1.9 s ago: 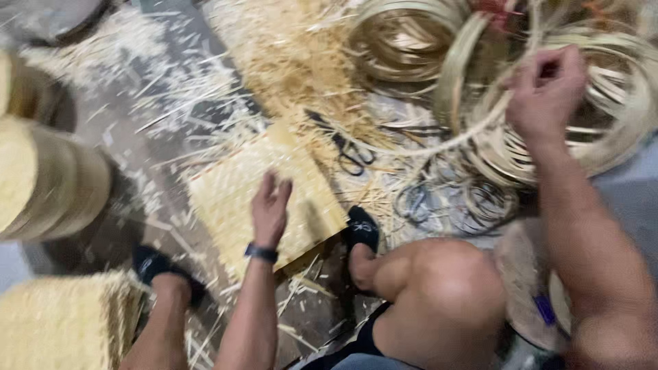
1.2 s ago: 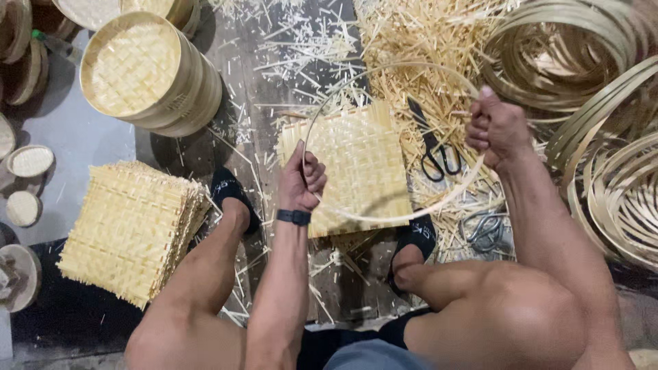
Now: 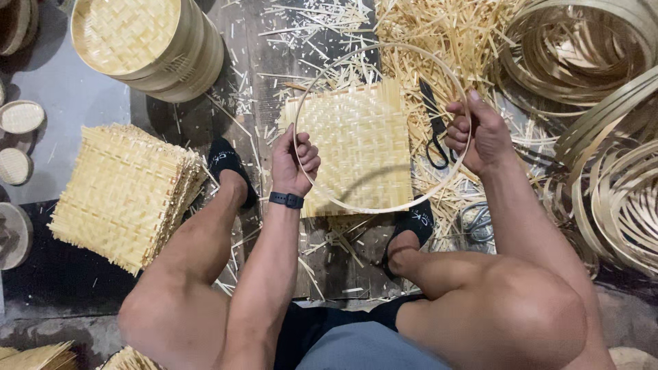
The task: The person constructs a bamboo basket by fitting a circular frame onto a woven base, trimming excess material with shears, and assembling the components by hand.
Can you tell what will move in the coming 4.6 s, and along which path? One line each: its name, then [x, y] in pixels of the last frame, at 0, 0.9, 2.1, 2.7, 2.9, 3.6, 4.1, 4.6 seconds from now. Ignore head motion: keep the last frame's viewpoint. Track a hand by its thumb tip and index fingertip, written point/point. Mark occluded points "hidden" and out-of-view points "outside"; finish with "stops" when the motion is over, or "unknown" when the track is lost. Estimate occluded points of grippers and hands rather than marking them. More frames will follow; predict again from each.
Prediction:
bamboo hoop: [382, 127] [380, 169] [345, 151] [342, 154] [344, 157] [348, 160] [347, 166] [356, 157]
left hand: [288, 126]/[301, 140] [327, 111]/[325, 137] [289, 165]/[285, 161] [296, 175]/[292, 169] [298, 178]/[293, 170] [304, 184]/[298, 181] [302, 185]/[296, 182] [342, 119]/[343, 118]
right hand: [476, 89]/[451, 108] [449, 110]/[449, 139] [395, 144]/[396, 129] [395, 153]/[400, 149] [397, 156]/[403, 153] [398, 156]/[402, 153] [396, 161]/[401, 160] [336, 217]/[329, 189]

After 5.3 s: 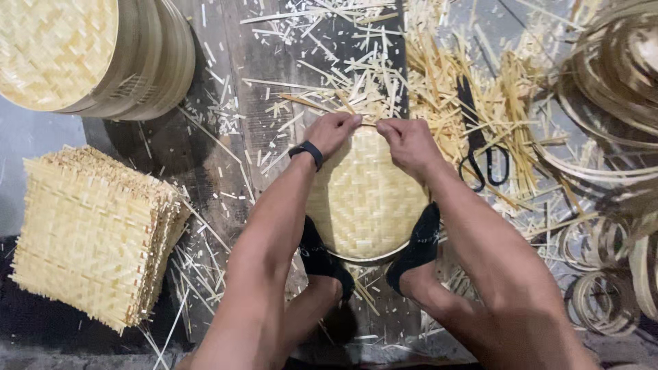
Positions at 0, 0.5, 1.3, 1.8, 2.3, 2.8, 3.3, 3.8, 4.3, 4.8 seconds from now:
bamboo hoop: [368, 193] [369, 190] [360, 198] [360, 198] [358, 189] [368, 198] [371, 202] [364, 211] [369, 202] [367, 207]
woven bamboo mat: [368, 193] [369, 190] [360, 198] [360, 198] [358, 189] [368, 196] [371, 202] [364, 211] [369, 202] [367, 207]
round wooden mold: hidden hidden hidden hidden hidden [368, 197] [370, 202] [363, 211] [370, 202] [367, 207]
large black shears: [476, 139] [476, 139] [476, 139] [476, 139] [476, 139] [476, 139] [476, 139] [475, 153] [550, 248] [534, 128]
left hand: [359, 117]/[354, 122] [366, 115]/[353, 129] [269, 154]/[264, 145] [264, 181]/[272, 194] [270, 184]/[284, 179] [315, 186]/[310, 183] [324, 193]/[307, 190] [349, 170]/[334, 154] [350, 158]/[326, 136] [387, 182]/[327, 182]
right hand: [381, 129]/[382, 130] [415, 127]/[413, 150] [447, 140]/[443, 147] [481, 210]/[496, 216] [446, 165]/[418, 171] [426, 189]/[423, 186] [423, 201]/[425, 201] [465, 193]/[483, 171] [559, 257]/[567, 247] [539, 149]/[557, 142]

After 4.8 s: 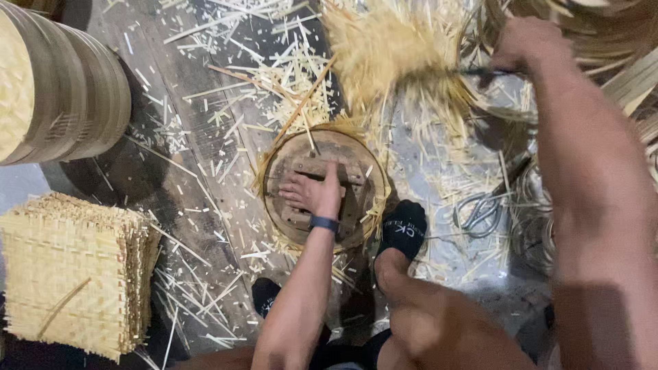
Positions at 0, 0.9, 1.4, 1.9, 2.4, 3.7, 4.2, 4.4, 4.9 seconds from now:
bamboo hoop: [325, 188] [317, 183] [315, 182] [310, 187] [311, 183] [307, 188] [305, 183] stops
woven bamboo mat: [325, 188] [319, 183] [315, 182] [310, 187] [311, 183] [307, 188] [303, 183] stops
round wooden mold: [325, 188] [317, 183] [315, 182] [310, 187] [311, 183] [307, 188] [305, 183] stops
large black shears: [468, 72] [384, 141] [387, 133] [385, 134] [380, 133] [369, 131] [381, 123] [378, 137] [377, 133]
left hand: [337, 160]/[283, 172] [356, 189]/[317, 152] [352, 196]/[322, 152] [343, 210]/[333, 161] [352, 177]/[303, 167] [335, 225]/[318, 177] [314, 229]/[327, 188] [353, 186]/[302, 158] [348, 199]/[314, 156]
right hand: [486, 92]/[504, 81] [403, 152]/[418, 141] [407, 145]/[424, 140] [404, 145]/[420, 133] [399, 143]/[418, 135] [396, 147]/[408, 136] [402, 135]/[415, 131] [399, 152]/[413, 130] [391, 146]/[411, 131]

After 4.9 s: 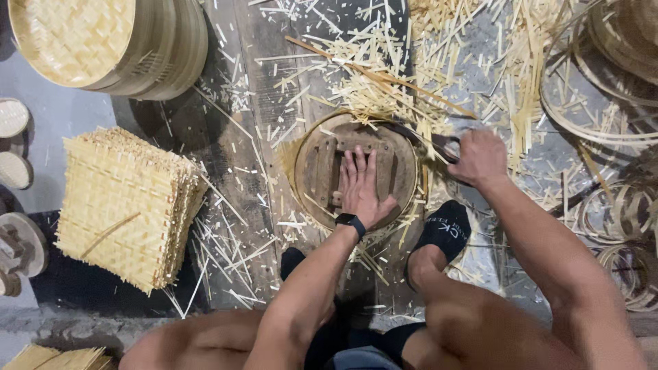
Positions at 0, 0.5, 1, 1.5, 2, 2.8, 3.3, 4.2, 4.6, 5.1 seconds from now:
bamboo hoop: [356, 172] [357, 175] [357, 176] [367, 177] [361, 180] [363, 181] [360, 186] [357, 182] [372, 184] [372, 183]
round wooden mold: [356, 172] [357, 175] [357, 176] [367, 177] [361, 180] [363, 181] [360, 186] [357, 182] [375, 186] [375, 186]
large black shears: [434, 142] [423, 136] [415, 135] [433, 151] [415, 138] [447, 147] [446, 145] [489, 105] [496, 108] [496, 108]
left hand: [392, 199]/[371, 150] [380, 215]/[379, 167] [367, 219]/[380, 184] [414, 199]/[375, 163] [410, 203]/[371, 166] [375, 233]/[384, 185] [345, 237]/[376, 200] [375, 191]/[376, 181] [395, 123]/[383, 122] [394, 124]/[386, 119]
right hand: [446, 157]/[470, 146] [441, 158]/[462, 145] [434, 152]/[455, 137] [450, 176]/[473, 155] [433, 161]/[458, 140] [469, 166]/[485, 156] [470, 157]/[481, 150] [494, 140]/[539, 123] [429, 174]/[431, 177] [429, 173]/[431, 175]

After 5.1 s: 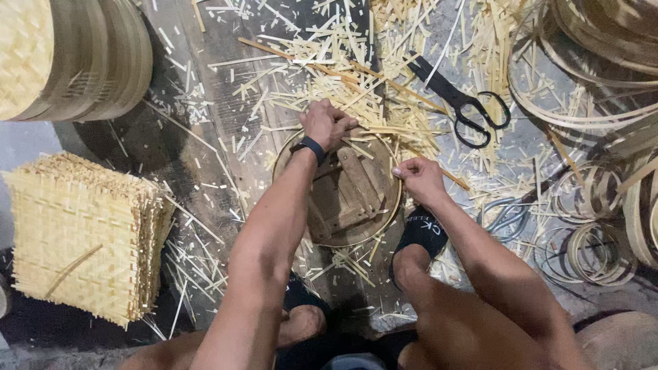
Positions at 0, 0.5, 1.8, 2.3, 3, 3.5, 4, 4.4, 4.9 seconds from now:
bamboo hoop: [338, 186] [330, 180] [334, 154] [310, 153] [274, 137] [313, 153] [316, 99] outside outside
woven bamboo mat: hidden hidden hidden [296, 151] [274, 139] [315, 153] [317, 101] outside outside
round wooden mold: [341, 188] [329, 184] [331, 160] [322, 170] [368, 176] [335, 181] [302, 185] stops
left hand: [354, 124]/[345, 119] [276, 156]/[274, 153] [301, 207]/[300, 207] [286, 202]/[270, 196] [163, 133]/[194, 148] [293, 136]/[283, 120] [283, 177]/[298, 165] [2, 72]/[7, 53] [27, 90]/[27, 64]
right hand: [394, 171]/[396, 172] [398, 139]/[400, 140] [393, 178]/[399, 179] [327, 187]/[330, 156] [408, 168]/[383, 155] [394, 202]/[395, 201] [393, 197]/[396, 199] stops

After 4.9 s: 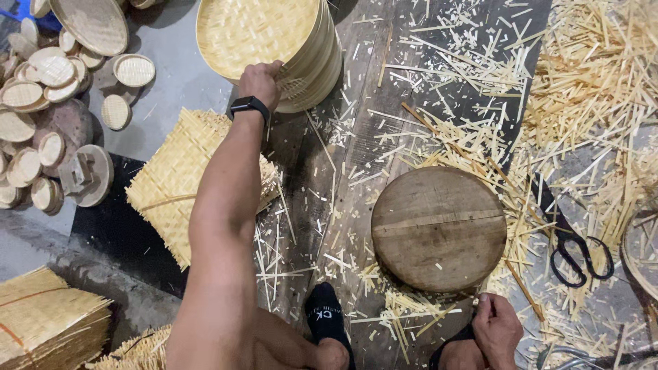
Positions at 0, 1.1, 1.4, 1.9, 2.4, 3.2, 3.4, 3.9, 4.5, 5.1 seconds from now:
woven bamboo mat: [185, 185] [212, 162] [218, 166] [260, 110] [459, 230] [448, 215] [462, 219] [454, 214] [423, 210] [416, 206]
left hand: [272, 79]/[283, 65] [240, 201]/[238, 204] [262, 204]/[261, 200] [215, 183]/[209, 191] [417, 303]/[420, 290] [383, 210]/[371, 205] [398, 224]/[395, 220] [389, 222]/[385, 212] [427, 276]/[424, 226] [340, 277]/[336, 275]
right hand: [484, 297]/[484, 298] [488, 283]/[490, 288] [490, 284]/[491, 288] [496, 291]/[496, 293] [510, 271]/[511, 270] [438, 260]/[450, 230] [439, 264]/[451, 235] [437, 264]/[450, 233] [434, 267]/[455, 230] outside

